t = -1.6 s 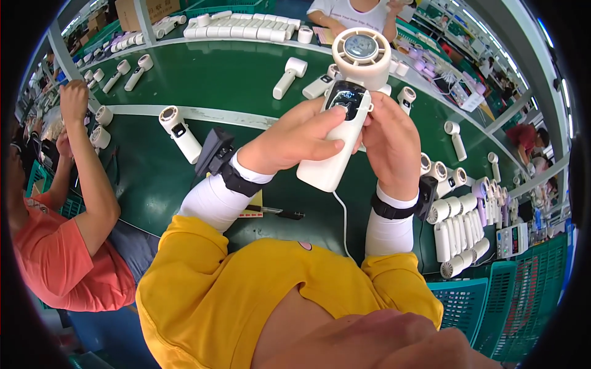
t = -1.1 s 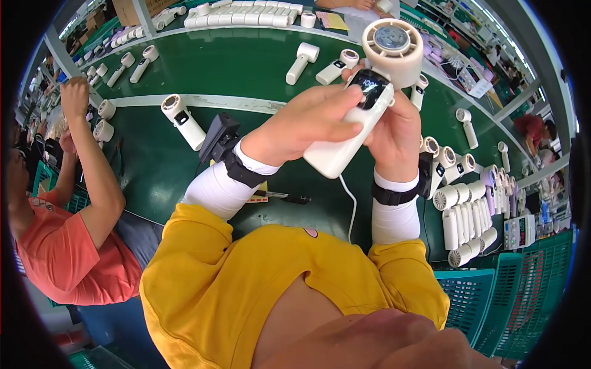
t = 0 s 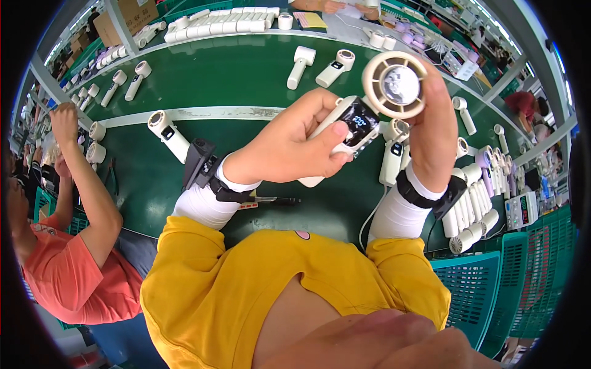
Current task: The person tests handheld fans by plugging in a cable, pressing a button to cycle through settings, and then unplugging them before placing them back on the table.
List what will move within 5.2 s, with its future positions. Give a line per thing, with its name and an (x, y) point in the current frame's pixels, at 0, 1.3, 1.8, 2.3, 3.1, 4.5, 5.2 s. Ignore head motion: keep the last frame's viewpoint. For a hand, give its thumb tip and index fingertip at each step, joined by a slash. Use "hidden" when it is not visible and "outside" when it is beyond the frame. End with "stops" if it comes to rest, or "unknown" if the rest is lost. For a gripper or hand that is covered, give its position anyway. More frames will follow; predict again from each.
white handheld fan: (358, 120) (111, 228) (136, 110) (312, 125) (270, 106) (295, 65) (309, 59)
white handheld fan: (300, 66) (300, 66) (300, 66) (300, 66) (300, 66) (300, 66) (376, 63)
white handheld fan: (334, 68) (334, 68) (334, 68) (334, 68) (334, 68) (334, 68) (402, 82)
white charging cable: (368, 220) (374, 194) (370, 226) (347, 139) (331, 131) (410, 197) (410, 219)
left hand: (345, 135)/(347, 122) (142, 337)/(66, 206) (116, 141)/(144, 66) (272, 101)/(330, 108) (316, 138)/(313, 62) (292, 70)/(284, 65) (381, 97)/(371, 95)
right hand: (436, 73)/(407, 55) (357, 91)/(348, 83) (296, 120)/(291, 118) (352, 156)/(357, 164) (342, 117)/(339, 124) (447, 74)/(446, 82) (394, 89)/(403, 93)

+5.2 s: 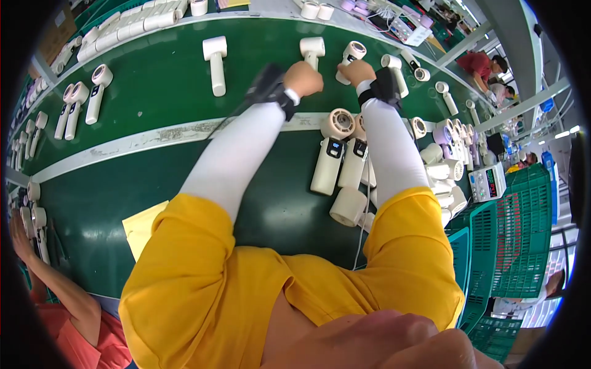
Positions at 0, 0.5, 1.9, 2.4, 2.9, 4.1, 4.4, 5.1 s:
white handheld fan: (350, 61) (360, 59) (219, 106) (207, 140) (210, 176) (170, 215) (168, 221) (176, 221)
white charging cable: (367, 208) (375, 167) (240, 254) (240, 288) (234, 316) (228, 334) (226, 335) (230, 326)
left hand: (325, 81)/(314, 79) (270, 70)/(269, 62) (128, 221)/(99, 136) (133, 235)/(89, 152) (115, 236)/(69, 154) (146, 259)/(117, 193) (147, 259)/(119, 193) (131, 252)/(78, 162)
right hand: (341, 69)/(351, 72) (361, 56)/(361, 70) (181, 195)/(179, 143) (174, 237)/(164, 173) (177, 276)/(169, 172) (154, 278)/(135, 209) (153, 276)/(134, 215) (160, 280)/(148, 179)

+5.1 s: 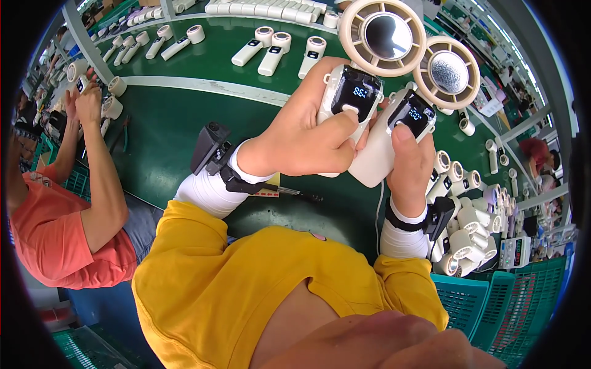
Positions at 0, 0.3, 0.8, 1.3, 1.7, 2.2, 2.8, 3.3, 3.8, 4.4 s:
white handheld fan: (359, 90) (360, 91) (358, 90) (359, 93) (360, 95) (361, 95) (361, 95) (359, 95) (350, 93) (319, 135)
white handheld fan: (412, 114) (413, 116) (412, 117) (411, 117) (412, 119) (413, 120) (412, 120) (411, 119) (398, 112) (344, 142)
left hand: (340, 128)/(364, 62) (340, 127)/(363, 62) (346, 134)/(365, 88) (343, 135)/(365, 79) (349, 145)/(368, 104) (346, 140)/(370, 80) (350, 139)/(364, 73) (348, 144)/(368, 90) (354, 125)/(363, 86) (327, 139)/(320, 129)

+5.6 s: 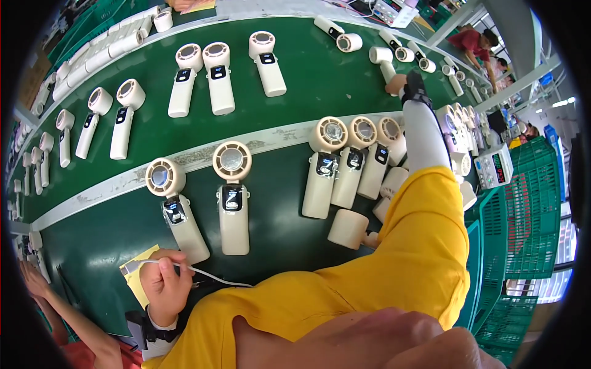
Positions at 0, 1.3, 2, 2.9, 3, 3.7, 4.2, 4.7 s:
white handheld fan: (385, 66) (341, 65) (368, 158) stops
white handheld fan: (268, 63) (268, 63) (304, 58) (73, 297) (75, 296) (145, 254) (151, 239) (118, 288)
white handheld fan: (219, 77) (219, 77) (219, 77) (219, 77) (219, 77) (292, 69) (261, 174) (256, 192)
white charging cable: (199, 271) (191, 302) (160, 340) (202, 351) (192, 347) (189, 301) (207, 290) (211, 368)
left hand: (173, 258)/(181, 259) (179, 294)/(181, 293) (127, 323)/(145, 322) (87, 295)/(88, 274) (91, 296)/(92, 277) (143, 248)/(142, 248) (149, 239)/(143, 236) (198, 350)/(195, 334)
right hand: (394, 69)/(393, 73) (341, 72)/(356, 73) (295, 80)/(304, 73) (161, 265)/(155, 195) (180, 224)/(182, 165) (283, 83)/(288, 77) (261, 204)/(287, 182) (150, 334)/(143, 303)

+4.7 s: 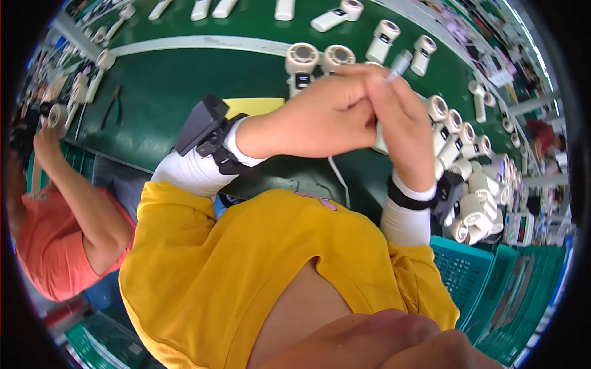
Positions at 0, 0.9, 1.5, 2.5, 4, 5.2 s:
white handheld fan: (397, 105) (386, 119) stops
white handheld fan: (422, 55) (433, 64) (339, 1) (394, 62) (394, 76) (380, 61)
white charging cable: (337, 172) hidden hidden (412, 145) (428, 183) (423, 184)
left hand: (379, 121)/(384, 111) outside (361, 31)/(355, 8) (381, 85)/(401, 49) (393, 94)/(402, 62) (384, 53)/(405, 47)
right hand: (378, 79)/(353, 77) (422, 69)/(432, 74) (351, 60)/(378, 47) (483, 58)/(451, 14) (488, 90)/(482, 43) (423, 103)/(414, 116)

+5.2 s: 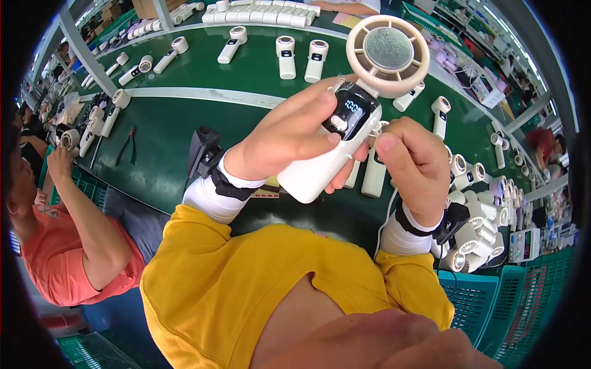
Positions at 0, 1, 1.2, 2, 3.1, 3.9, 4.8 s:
white handheld fan: (294, 109) (294, 109) (294, 109) (294, 109) (277, 131) (358, 129) (271, 89)
white handheld fan: (351, 113) (345, 99) (340, 99) (262, 43) (299, 68) stops
white charging cable: (388, 212) (368, 208) (366, 203) (422, 210) (400, 220) (373, 204) (371, 210)
left hand: (337, 110)/(368, 98) (330, 128)/(335, 78) (328, 133)/(337, 83) (269, 59)/(268, 55) (279, 146)/(270, 134) (352, 174)/(362, 120) (259, 96)/(288, 82)
right hand: (380, 144)/(377, 156) (365, 113)/(359, 126) (356, 109)/(352, 122) (524, 172)/(511, 149) (511, 135)/(489, 115) (423, 97)/(400, 84) (357, 127)/(350, 127)

